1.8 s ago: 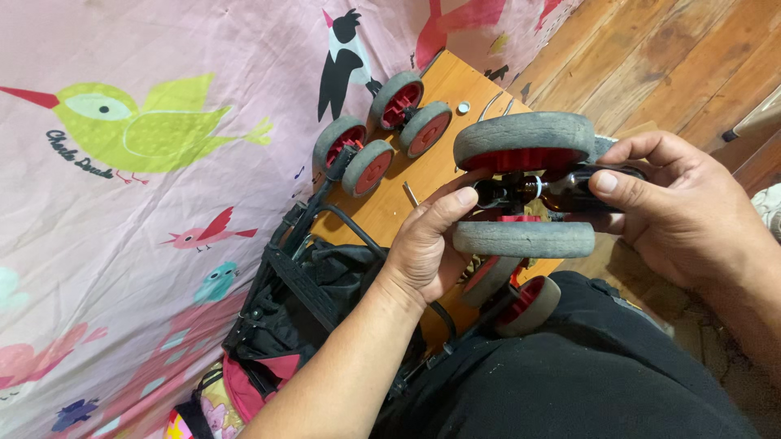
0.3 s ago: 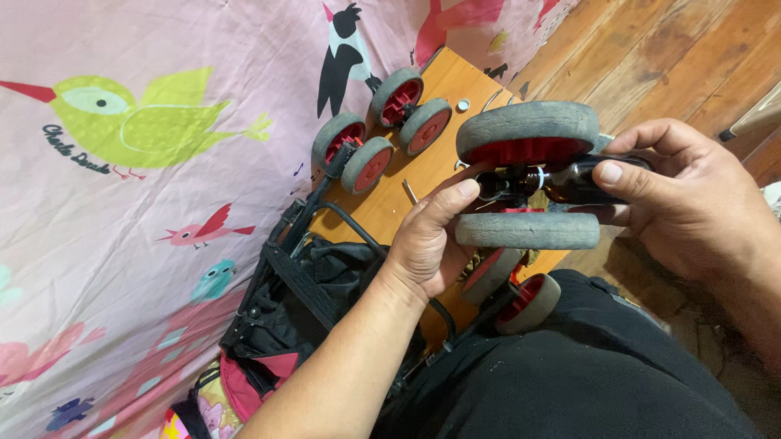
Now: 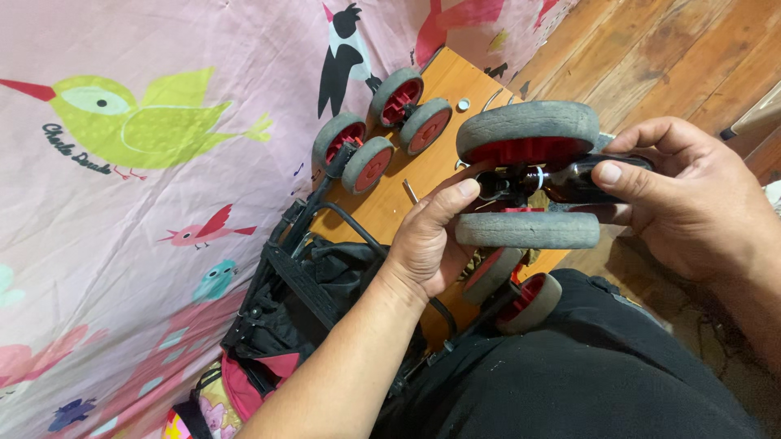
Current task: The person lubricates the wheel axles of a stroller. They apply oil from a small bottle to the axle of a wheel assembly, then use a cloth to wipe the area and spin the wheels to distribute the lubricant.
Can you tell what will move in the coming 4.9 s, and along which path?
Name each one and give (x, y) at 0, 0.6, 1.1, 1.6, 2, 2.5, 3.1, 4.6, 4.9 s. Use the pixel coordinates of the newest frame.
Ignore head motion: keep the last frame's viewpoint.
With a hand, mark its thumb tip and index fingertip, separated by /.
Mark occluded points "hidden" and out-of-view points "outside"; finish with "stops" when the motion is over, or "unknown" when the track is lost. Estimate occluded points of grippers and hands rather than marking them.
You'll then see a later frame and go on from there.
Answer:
grey and red double wheel assembly: (525, 180) (526, 180) (526, 181) (527, 181) (527, 182) (526, 182) (522, 183) (510, 196) (498, 194)
small brown glass oil bottle: (583, 179) (582, 180) (583, 180) (582, 181) (583, 181) (582, 181) (610, 175) (640, 173) (617, 184)
left hand: (469, 184)/(493, 160) (470, 188)/(492, 165) (472, 187)/(496, 168) (471, 188)/(495, 167) (471, 189)/(495, 168) (471, 189)/(493, 167) (468, 189)/(492, 164) (460, 200)/(479, 171) (450, 200)/(468, 172)
right hand: (611, 167)/(616, 145) (612, 167)/(618, 145) (612, 172)/(614, 149) (612, 168)/(617, 147) (611, 167)/(618, 144) (610, 172)/(617, 148) (647, 151)/(587, 156) (682, 169)/(610, 151) (636, 198)/(584, 165)

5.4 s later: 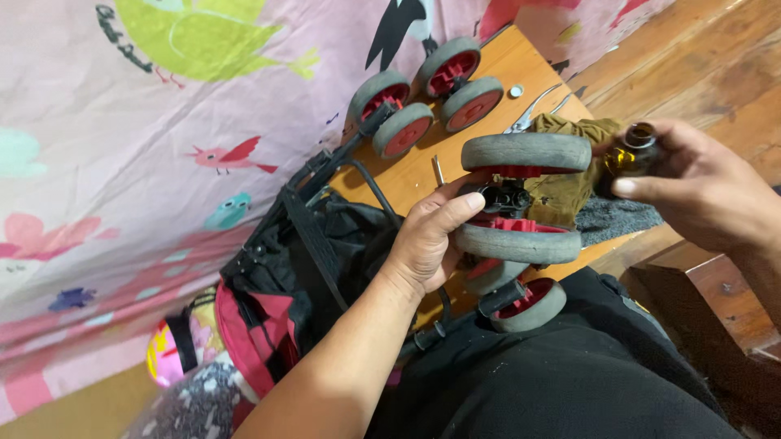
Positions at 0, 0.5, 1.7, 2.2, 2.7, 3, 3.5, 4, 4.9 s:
grey and red double wheel assembly: (519, 199) (525, 184) (514, 168) (515, 163) (508, 167) (505, 167) (513, 177) (523, 179) (516, 170)
small brown glass oil bottle: (630, 159) (549, 114) (517, 91) (512, 86) (515, 79) (516, 89) stops
olive-brown cloth: (564, 189) (564, 189) (564, 189) (564, 189) (564, 189) (564, 189) (564, 189) (569, 172) (566, 175)
left hand: (471, 200)/(490, 174) (488, 192)/(498, 180) (482, 179)/(482, 168) (484, 175)/(485, 164) (474, 183)/(478, 169) (474, 182)/(476, 168) (479, 190)/(482, 175) (482, 189)/(493, 176) (465, 173)/(485, 172)
right hand: (626, 193)/(621, 149) (557, 141)/(536, 112) (515, 113)/(515, 83) (519, 111)/(515, 74) (521, 107)/(527, 80) (522, 103)/(527, 67) (543, 103)/(544, 75) (585, 198)/(576, 183) (591, 211)/(594, 204)

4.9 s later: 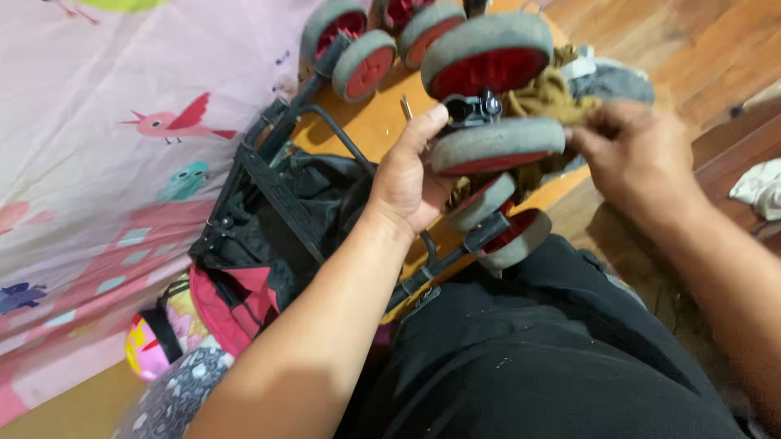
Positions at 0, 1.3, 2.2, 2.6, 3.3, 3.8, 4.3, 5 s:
grey and red double wheel assembly: (491, 102) (538, 59) (524, 101) (513, 107) (522, 103) (518, 106) (547, 105) (535, 76)
olive-brown cloth: (545, 107) (569, 61) stops
left hand: (433, 111)/(457, 109) (472, 62)/(495, 64) (501, 125)/(503, 126) (493, 132)/(496, 134) (499, 131)/(501, 135) (497, 133)/(496, 134) (513, 126)/(508, 142) (523, 81)/(471, 71)
right hand: (574, 144)/(577, 136) (591, 93)/(582, 50) (608, 128)/(599, 67) (617, 129)/(602, 67) (605, 118)/(582, 71) (658, 101)/(640, 71) (586, 42)/(574, 47) (586, 68)/(587, 38)

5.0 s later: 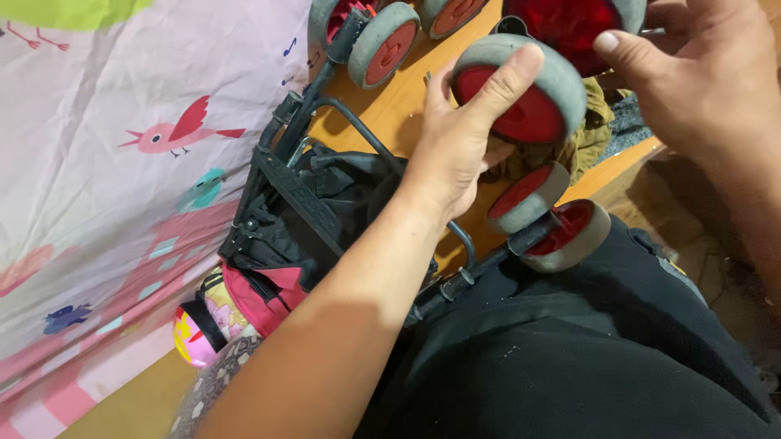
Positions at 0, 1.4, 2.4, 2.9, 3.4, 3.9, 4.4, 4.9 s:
grey and red double wheel assembly: (543, 55) (522, 124) (551, 100) (563, 94) (564, 96) (559, 101) (548, 62) (553, 39)
left hand: (523, 67)/(472, 51) (463, 105)/(507, 132) (528, 101)/(484, 89) (525, 95)/(501, 99) (521, 89)/(505, 97) (525, 105)/(531, 99) (522, 74)/(518, 80) (535, 52)/(527, 61)
right hand: (605, 40)/(607, 2) (567, 117)/(599, 76) (603, 59)/(594, 34) (615, 51)/(601, 36) (616, 44)/(600, 39) (599, 47)/(593, 31) outside outside

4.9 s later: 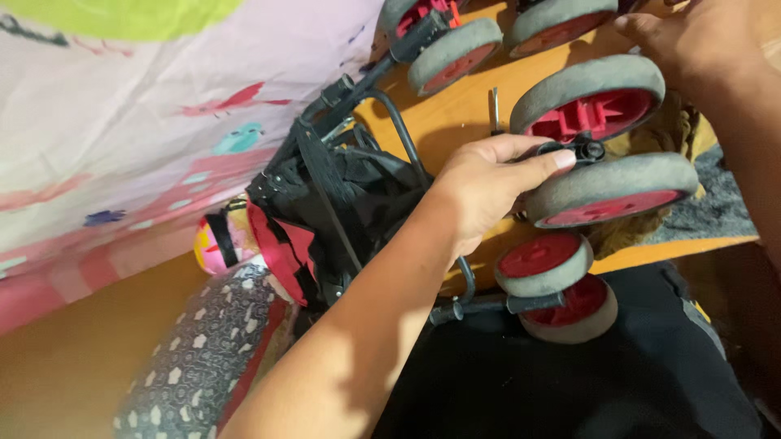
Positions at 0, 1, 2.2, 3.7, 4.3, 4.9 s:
grey and red double wheel assembly: (598, 146) (557, 131) (521, 152) (473, 143) (535, 144) (521, 152)
black-handled screwdriver: (495, 122) hidden hidden (552, 125) (714, 191) (574, 210)
left hand: (570, 159)/(568, 149) (525, 145)/(528, 142) (490, 165)/(504, 149) (440, 161)/(453, 146) (496, 155)/(512, 141) (498, 168)/(501, 157)
right hand: (623, 18)/(640, 18) (685, 97)/(683, 84) (604, 208)/(603, 165) (549, 148)/(568, 114) (729, 128)/(713, 132) (602, 152)/(598, 158)

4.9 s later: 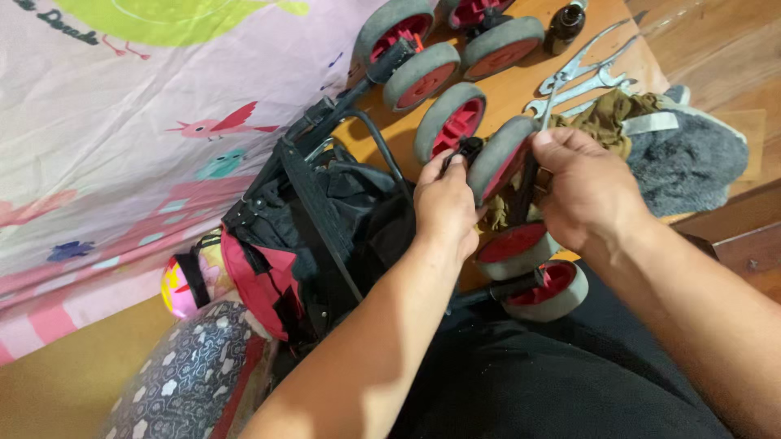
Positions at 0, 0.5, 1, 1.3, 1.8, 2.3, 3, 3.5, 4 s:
grey and red double wheel assembly: (476, 144) (479, 147) (484, 160) (474, 154) (460, 149) (484, 90) (532, 70) (530, 57) (530, 62)
black-handled screwdriver: (528, 180) (512, 143) (490, 156) (475, 154) (549, 117) (561, 102) stops
thin metal screwdriver shaft: hidden hidden (549, 121) (536, 97) (607, 86) (634, 48) (597, 4) outside outside
left hand: (458, 159)/(459, 151) (484, 130)/(485, 139) (493, 172)/(482, 161) (486, 161)/(471, 147) (463, 147)/(445, 152) (462, 101)/(463, 96) (516, 88)/(484, 89) (513, 69)/(493, 72) (509, 74)/(494, 76)
right hand: (544, 129)/(541, 134) (551, 102)/(551, 118) (584, 97)/(572, 98) (516, 114)/(524, 129) (573, 105)/(576, 114) (647, 74)/(638, 52) (630, 4)/(627, 2) (581, 2)/outside (576, 1)/outside

